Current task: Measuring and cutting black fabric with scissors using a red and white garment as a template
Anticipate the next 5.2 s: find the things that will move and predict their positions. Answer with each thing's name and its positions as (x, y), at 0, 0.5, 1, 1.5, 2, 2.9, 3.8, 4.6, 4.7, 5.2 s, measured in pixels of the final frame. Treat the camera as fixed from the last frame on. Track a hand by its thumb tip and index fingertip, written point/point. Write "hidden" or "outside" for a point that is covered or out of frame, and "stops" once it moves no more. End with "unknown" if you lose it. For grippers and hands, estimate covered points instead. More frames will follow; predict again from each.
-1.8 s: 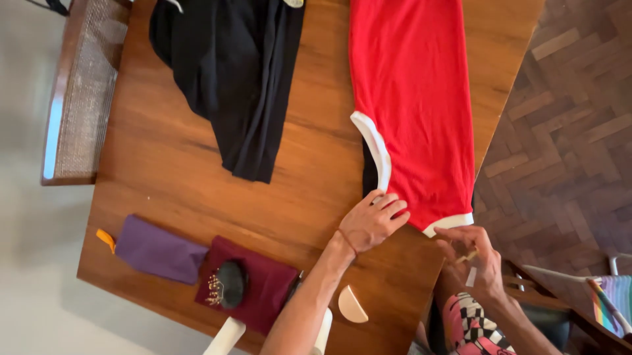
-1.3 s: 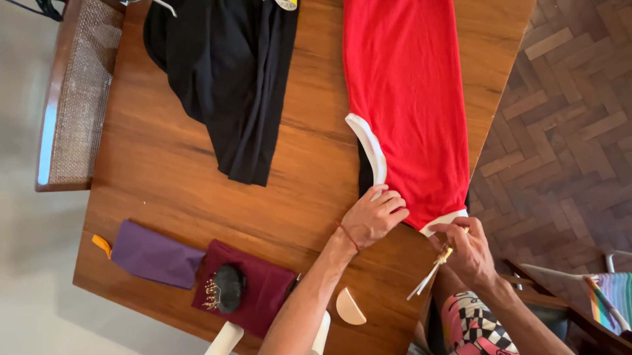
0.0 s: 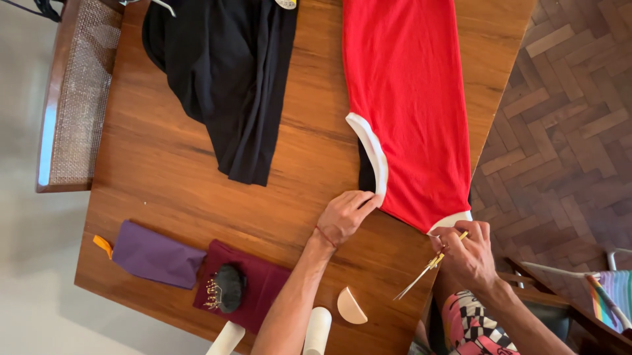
gold-handled scissors: (434, 262) (433, 262) (392, 276) (358, 258) (356, 250) (358, 243) (364, 240) (374, 233) (374, 233) (380, 228)
right hand: (436, 240)/(440, 238) (431, 245)/(438, 237) (380, 299)/(376, 299) (350, 264)/(344, 283) (346, 258)/(339, 274) (352, 250)/(338, 259) (359, 246)/(347, 257) (369, 240)/(358, 254) (369, 240)/(360, 255) (375, 238)/(370, 254)

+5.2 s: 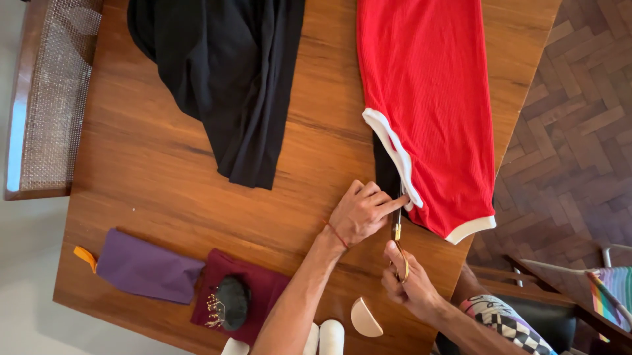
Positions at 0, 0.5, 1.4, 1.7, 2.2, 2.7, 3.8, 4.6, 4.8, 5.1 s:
gold-handled scissors: (397, 234) (405, 229) (412, 228) (400, 273) (427, 257) (414, 214) (426, 207) (428, 200) stops
red garment with white trim: (430, 99) (430, 100) (430, 98) (430, 98) (431, 97) (431, 94) (433, 76) stops
left hand: (387, 210)/(407, 197) (387, 211)/(407, 198) (381, 210)/(387, 197) (376, 204)/(377, 196) (399, 202)/(389, 191) (399, 205)/(389, 195) (400, 166)/(387, 165) (395, 198)/(387, 198) stops
right hand: (393, 244)/(387, 261) (403, 239)/(397, 258) (412, 236)/(408, 256) (404, 287)/(404, 308) (432, 273)/(414, 287) (419, 219)/(413, 243) (436, 218)/(429, 243) (441, 200)/(439, 232) (436, 203)/(434, 233) (430, 208)/(444, 238)

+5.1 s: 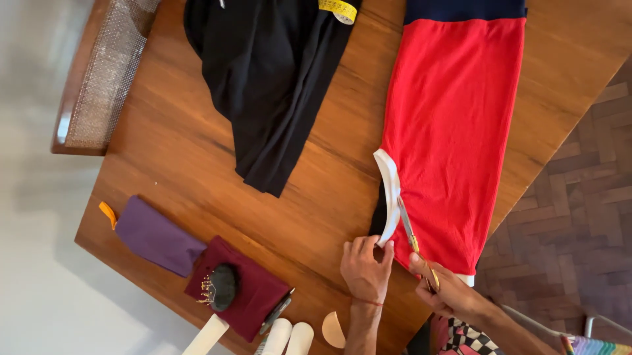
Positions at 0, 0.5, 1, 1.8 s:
gold-handled scissors: (415, 245) (411, 240) (449, 276) hidden
left hand: (389, 240)/(379, 239) (392, 243)/(378, 237) (399, 247)/(388, 245) (464, 277)/(460, 262)
right hand: (415, 255)/(421, 283) (410, 244)/(408, 274) (460, 287)/(449, 317) unknown

